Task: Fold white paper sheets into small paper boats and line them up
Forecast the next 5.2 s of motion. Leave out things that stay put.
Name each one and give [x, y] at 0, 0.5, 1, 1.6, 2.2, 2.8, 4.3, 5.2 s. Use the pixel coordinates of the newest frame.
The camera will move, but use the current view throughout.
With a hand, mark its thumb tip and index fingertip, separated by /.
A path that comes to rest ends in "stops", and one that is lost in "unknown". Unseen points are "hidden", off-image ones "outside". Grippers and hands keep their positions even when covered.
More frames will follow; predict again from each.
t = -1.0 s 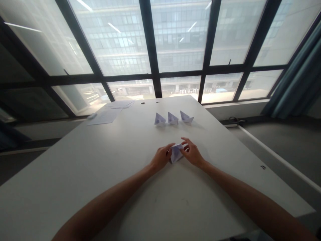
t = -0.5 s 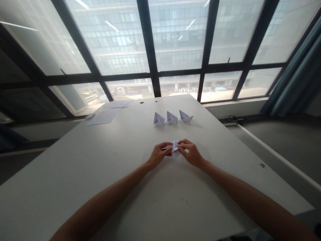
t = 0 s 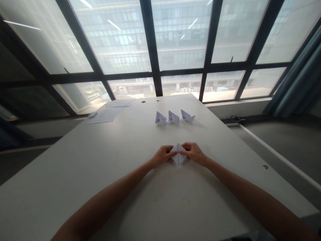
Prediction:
white folded paper boat: [178, 154] [178, 151] [175, 140] [177, 153] [178, 153] [178, 151] [201, 113] [197, 112]
left hand: [179, 152]/[177, 151] [175, 146]/[174, 153] [163, 137]/[164, 137] [175, 148]/[176, 140] [176, 153]/[178, 148] [174, 152]/[178, 153] [173, 146]/[175, 144] [170, 146]/[171, 137]
right hand: [179, 152]/[180, 150] [182, 144]/[185, 149] [187, 140]/[189, 142] [181, 149]/[181, 147] [185, 150]/[186, 149] [183, 147]/[186, 150] [200, 113]/[202, 111] [191, 129]/[190, 125]

